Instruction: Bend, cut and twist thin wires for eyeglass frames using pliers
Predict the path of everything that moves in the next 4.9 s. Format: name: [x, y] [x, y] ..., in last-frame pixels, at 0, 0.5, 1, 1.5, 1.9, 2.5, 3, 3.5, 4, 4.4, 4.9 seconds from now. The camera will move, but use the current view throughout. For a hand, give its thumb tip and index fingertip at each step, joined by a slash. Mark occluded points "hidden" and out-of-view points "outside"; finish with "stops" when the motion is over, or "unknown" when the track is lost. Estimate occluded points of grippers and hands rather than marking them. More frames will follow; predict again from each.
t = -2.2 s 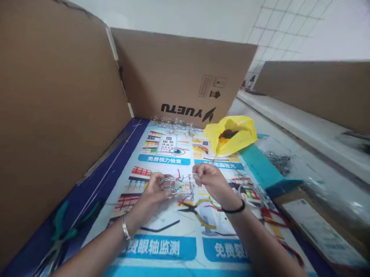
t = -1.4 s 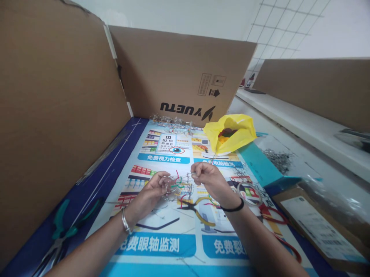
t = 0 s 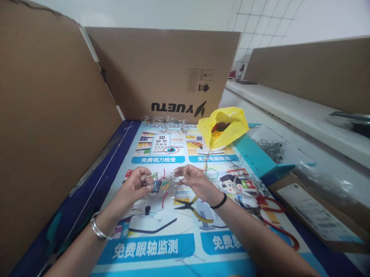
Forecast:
thin wire eyeglass frame: [164, 187] [163, 188] [164, 185] [168, 184] [166, 183] [166, 185] [167, 184] [167, 183] [167, 183] [167, 181] [163, 153]
left hand: [153, 185]/[150, 177] [153, 186]/[150, 178] [155, 183]/[150, 175] [155, 186]/[150, 176] [155, 184]/[149, 176] [155, 187]/[151, 185] [156, 189]/[151, 187] [156, 187]/[151, 186] [155, 187]/[151, 186] [154, 187]/[153, 186] [146, 163]/[137, 160]
right hand: [183, 181]/[186, 177] [179, 194]/[174, 182] [179, 186]/[179, 180] [184, 184]/[182, 177] [183, 182]/[183, 165] [183, 181]/[175, 179] [182, 183]/[176, 181] [182, 181]/[177, 181] [181, 181]/[177, 181] [182, 179]/[177, 181] [183, 155]/[181, 156]

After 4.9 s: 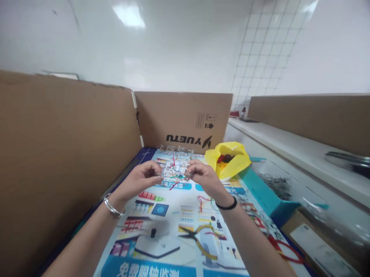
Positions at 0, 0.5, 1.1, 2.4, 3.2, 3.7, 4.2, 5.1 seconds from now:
thin wire eyeglass frame: [175, 173] [176, 163] [179, 165] [183, 166] [178, 167] stops
left hand: [163, 179]/[157, 177] [167, 166]/[161, 164] [167, 168]/[169, 162] [168, 171]/[167, 163] [166, 172]/[162, 167] [164, 169]/[161, 166] [171, 170]/[168, 167] [170, 164]/[167, 162]
right hand: [188, 177]/[187, 177] [189, 164]/[190, 163] [192, 165]/[194, 164] [196, 166]/[198, 166] [191, 171]/[190, 165] [188, 169]/[187, 166] [184, 168]/[182, 166] [184, 161]/[187, 159]

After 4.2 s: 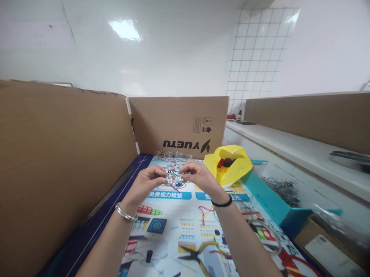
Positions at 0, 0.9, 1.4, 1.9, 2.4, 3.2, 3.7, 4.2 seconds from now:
left hand: [167, 180]/[164, 177] [166, 172]/[163, 170] [159, 177]/[156, 173] [163, 178]/[159, 175] [172, 180]/[169, 177] [162, 178]/[159, 174] [169, 180]/[166, 178] [167, 179]/[163, 177]
right hand: [181, 177]/[179, 174] [181, 169]/[184, 166] [183, 176]/[182, 175] [183, 177]/[180, 176] [181, 178]/[178, 176] [187, 182]/[185, 175] [182, 177]/[180, 175] [180, 180]/[179, 178]

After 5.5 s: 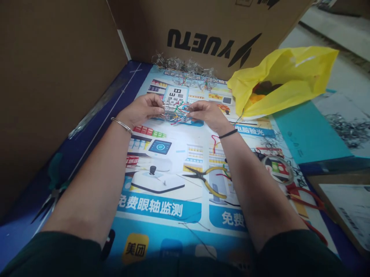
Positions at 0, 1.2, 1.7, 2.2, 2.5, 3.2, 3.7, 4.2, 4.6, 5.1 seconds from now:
thin wire eyeglass frame: [175, 112] [174, 103] [175, 73] [182, 68] [185, 74] [188, 87] [192, 83] [187, 74] [183, 75] [178, 81]
left hand: [166, 113]/[161, 107] [163, 106]/[156, 104] [142, 81]/[135, 83] [141, 80]/[136, 88] [147, 84]/[145, 94] [160, 94]/[155, 108] [160, 91]/[153, 107] [154, 92]/[155, 103] [151, 92]/[154, 99] [150, 89]/[153, 96]
right hand: [188, 116]/[188, 110] [190, 108]/[188, 107] [219, 67]/[207, 86] [217, 63]/[218, 83] [215, 82]/[220, 70] [204, 87]/[194, 74] [217, 65]/[207, 74] [211, 62]/[206, 67] [210, 66]/[200, 71] [200, 76]/[187, 83]

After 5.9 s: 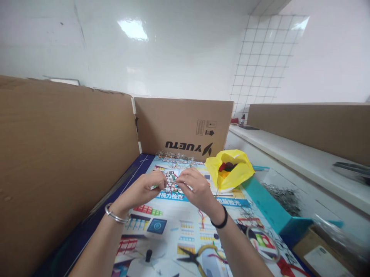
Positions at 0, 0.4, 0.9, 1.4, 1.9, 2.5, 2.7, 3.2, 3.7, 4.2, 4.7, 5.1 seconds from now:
thin wire eyeglass frame: [171, 183] [172, 183] [172, 183] [172, 183] [173, 182] [176, 182] [178, 184] [179, 191] [180, 189] [179, 189] [177, 187] [180, 187]
yellow-handled pliers: [198, 258] [198, 258] [198, 258] [198, 258] [198, 258] [198, 258] [198, 258] [198, 258] [198, 258] [198, 258] [197, 250] [197, 245]
left hand: [160, 187]/[162, 195] [161, 187]/[163, 195] [161, 187]/[162, 194] [161, 187]/[163, 194] [162, 186]/[163, 191] [166, 188]/[169, 186] [166, 189]/[173, 184] [178, 188]/[174, 188] [176, 187]/[178, 186] [174, 185]/[176, 186] stops
right hand: [179, 183]/[175, 183] [178, 182]/[174, 184] [179, 182]/[175, 183] [180, 181]/[176, 184] [182, 179]/[178, 181] [184, 178]/[180, 180] [183, 179]/[180, 180] [185, 183]/[183, 185] [185, 183]/[184, 185] [184, 185]/[182, 182] unknown

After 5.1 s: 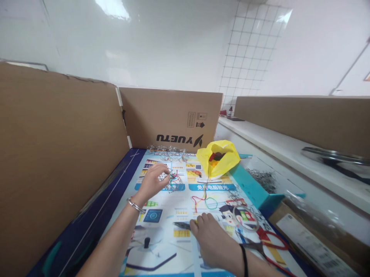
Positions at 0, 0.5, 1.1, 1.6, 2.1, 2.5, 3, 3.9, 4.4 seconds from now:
thin wire eyeglass frame: [173, 178] [173, 178] [173, 179] [174, 180] [175, 180] [175, 180] [176, 182] [177, 183] [177, 185]
yellow-handled pliers: [191, 227] [197, 200] [189, 180] [189, 181] [189, 182] [190, 183] [190, 184] [194, 180] [194, 183]
left hand: [167, 175]/[169, 176] [168, 176]/[170, 177] [170, 177]/[171, 178] [171, 178]/[173, 179] [171, 178]/[173, 179] [172, 179]/[174, 180] [173, 181]/[175, 182] [175, 178]/[176, 178] [173, 180]/[176, 180]
right hand: [201, 249]/[194, 229] [195, 204]/[193, 199] [187, 185]/[190, 179] [188, 186]/[190, 179] [187, 187]/[190, 180] [187, 187]/[191, 183] [188, 188]/[192, 184] [197, 181]/[197, 179] [194, 185]/[196, 183]

